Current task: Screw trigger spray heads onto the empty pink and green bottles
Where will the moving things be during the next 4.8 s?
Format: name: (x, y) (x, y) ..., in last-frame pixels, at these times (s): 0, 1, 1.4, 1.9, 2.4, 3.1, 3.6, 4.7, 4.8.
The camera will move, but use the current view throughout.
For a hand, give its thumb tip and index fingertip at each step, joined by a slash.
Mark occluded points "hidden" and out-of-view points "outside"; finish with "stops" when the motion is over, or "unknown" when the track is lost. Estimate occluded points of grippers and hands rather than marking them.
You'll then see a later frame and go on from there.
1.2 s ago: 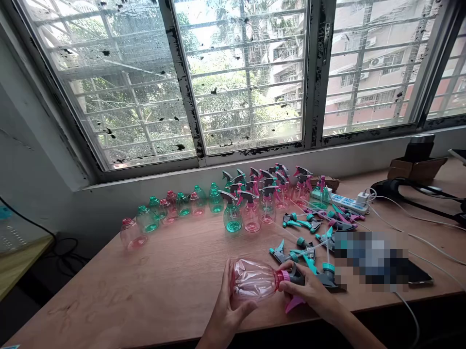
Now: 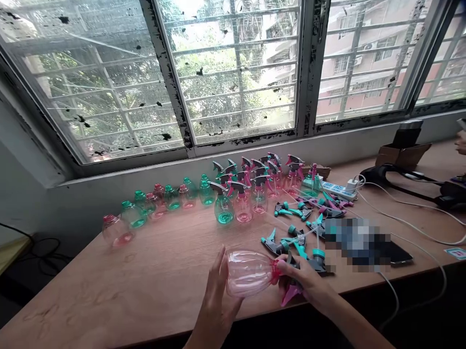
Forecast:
pink bottle with pink and grey spray head: (254, 273) (248, 281) (248, 276) (249, 276) (248, 277) (245, 305) (305, 200) (277, 195) (276, 196)
left hand: (241, 292)/(227, 258) (228, 301)/(222, 269) (238, 310)/(224, 269) (235, 309)/(222, 269) (213, 310)/(218, 269) (220, 311)/(223, 281) (296, 264)/(291, 239) (266, 217)/(267, 224) (234, 207)/(233, 218)
right hand: (276, 262)/(275, 272) (271, 293)/(271, 301) (267, 290)/(268, 282) (270, 287)/(270, 291) (270, 297)/(268, 287) (275, 306)/(272, 293) (318, 195)/(325, 192) (282, 184)/(284, 173) (284, 186)/(287, 176)

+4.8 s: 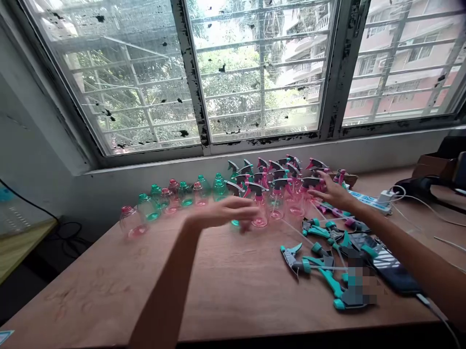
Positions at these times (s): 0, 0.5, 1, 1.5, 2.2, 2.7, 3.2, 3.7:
translucent green bottle: (221, 189) (221, 189) (219, 192) (202, 236) (225, 270) (241, 276) (249, 281) (245, 281)
teal and grey trigger spray head: (322, 233) (322, 233) (322, 233) (322, 233) (321, 220) (317, 237) hidden hidden
left hand: (259, 209)/(255, 222) (219, 184)/(216, 178) (221, 191)/(218, 186) (209, 234)/(195, 226) (234, 277)/(213, 255) (250, 287)/(234, 253) (257, 295)/(245, 256) (257, 296)/(241, 255)
right hand: (308, 191)/(311, 179) (308, 191)/(313, 175) (315, 229)/(306, 213) (313, 218)/(304, 219) (314, 216)/(310, 215) (308, 235)/(316, 226) (310, 222)/(313, 218) (300, 212)/(299, 203)

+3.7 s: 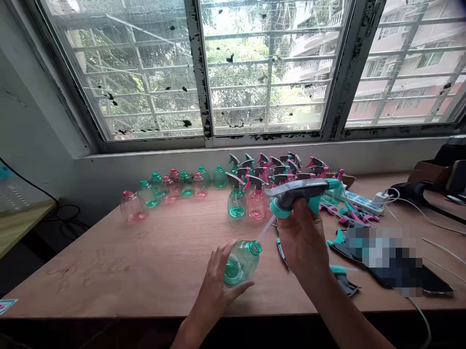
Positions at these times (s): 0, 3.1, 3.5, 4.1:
translucent green bottle: (241, 264) (257, 261) (255, 266) (258, 256)
teal and grey trigger spray head: (301, 193) (296, 271) stops
right hand: (299, 200)/(299, 193) (279, 267)/(278, 261) (279, 272)/(278, 263) (281, 269)/(281, 263)

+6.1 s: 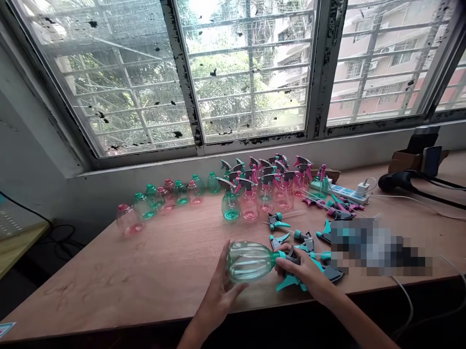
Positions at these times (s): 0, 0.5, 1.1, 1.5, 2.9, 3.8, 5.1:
translucent green bottle: (251, 262) (250, 263) (249, 262) (251, 262) (249, 258) stops
left hand: (250, 282)/(230, 240) (247, 282)/(228, 242) (243, 278)/(225, 243) (245, 280)/(229, 242) (247, 273)/(235, 246) (240, 268)/(233, 248) (236, 267)/(233, 252)

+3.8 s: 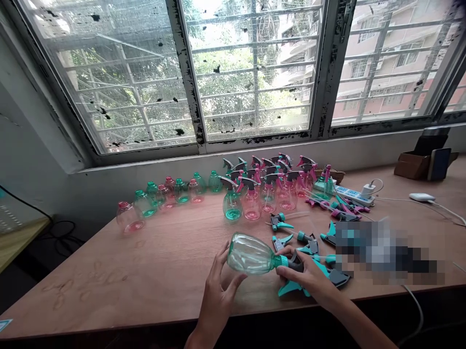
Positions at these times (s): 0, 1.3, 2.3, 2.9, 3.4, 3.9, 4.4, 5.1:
left hand: (242, 270)/(234, 249) (238, 269)/(235, 253) (233, 265)/(234, 261) (240, 271)/(233, 260) (243, 272)/(234, 257) (241, 270)/(236, 257) (244, 270)/(235, 251) (240, 268)/(236, 249)

